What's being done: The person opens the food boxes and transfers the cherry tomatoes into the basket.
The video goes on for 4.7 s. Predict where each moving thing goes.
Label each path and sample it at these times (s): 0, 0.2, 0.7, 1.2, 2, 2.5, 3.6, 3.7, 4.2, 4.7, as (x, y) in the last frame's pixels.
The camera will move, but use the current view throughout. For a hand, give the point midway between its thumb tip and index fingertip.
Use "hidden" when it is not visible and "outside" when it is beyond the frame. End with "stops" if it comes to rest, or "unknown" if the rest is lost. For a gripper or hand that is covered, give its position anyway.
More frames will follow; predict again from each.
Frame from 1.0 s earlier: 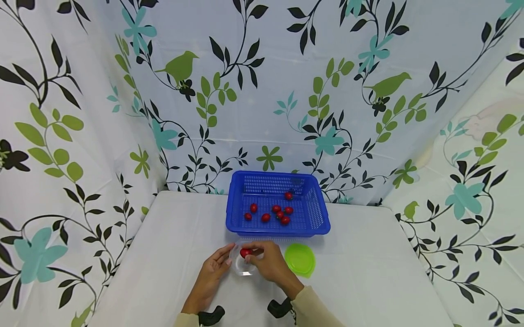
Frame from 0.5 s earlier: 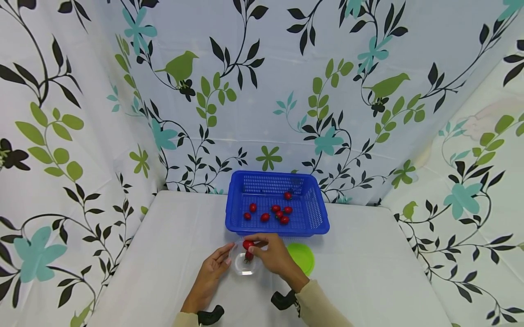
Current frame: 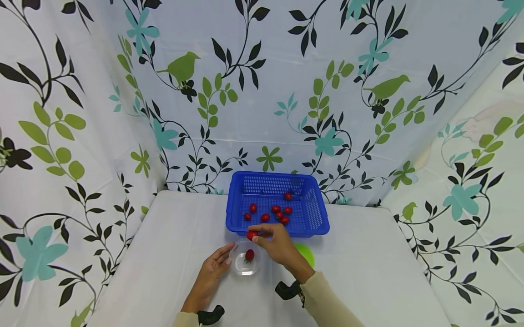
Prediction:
red cherry tomato: (251, 235) (253, 231) (258, 219) (264, 212) (268, 202) (266, 197) (264, 195) (265, 196) (265, 200) (266, 204)
right hand: (247, 234) (248, 229) (254, 218) (259, 210) (263, 200) (262, 195) (262, 195) (262, 196) (262, 201) (262, 205)

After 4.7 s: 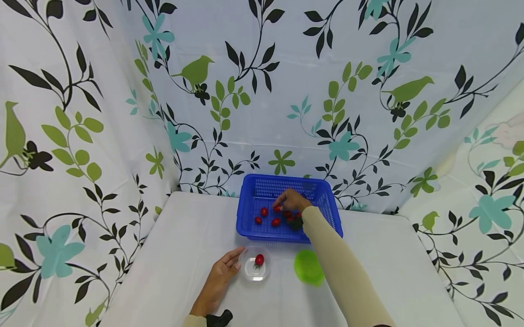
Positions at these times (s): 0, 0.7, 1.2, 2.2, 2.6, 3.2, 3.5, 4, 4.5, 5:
red cherry tomato: (260, 260) (260, 260) (260, 260) (260, 260) (260, 260) (256, 260) (251, 259) (246, 263) stops
right hand: (273, 209) (274, 212) (275, 203) (270, 223) (256, 249) (247, 258) (246, 259) (241, 263) stops

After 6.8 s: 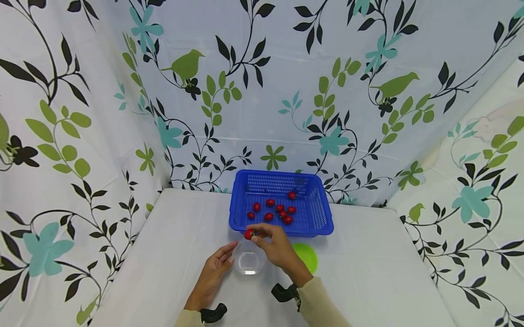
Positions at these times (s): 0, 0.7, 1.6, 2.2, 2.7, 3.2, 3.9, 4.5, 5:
red cherry tomato: (249, 234) (255, 215) (260, 196) (260, 192) (264, 194) (266, 199) (267, 205) stops
right hand: (246, 232) (253, 213) (257, 195) (257, 190) (261, 193) (263, 198) (264, 205) (265, 207) (266, 198)

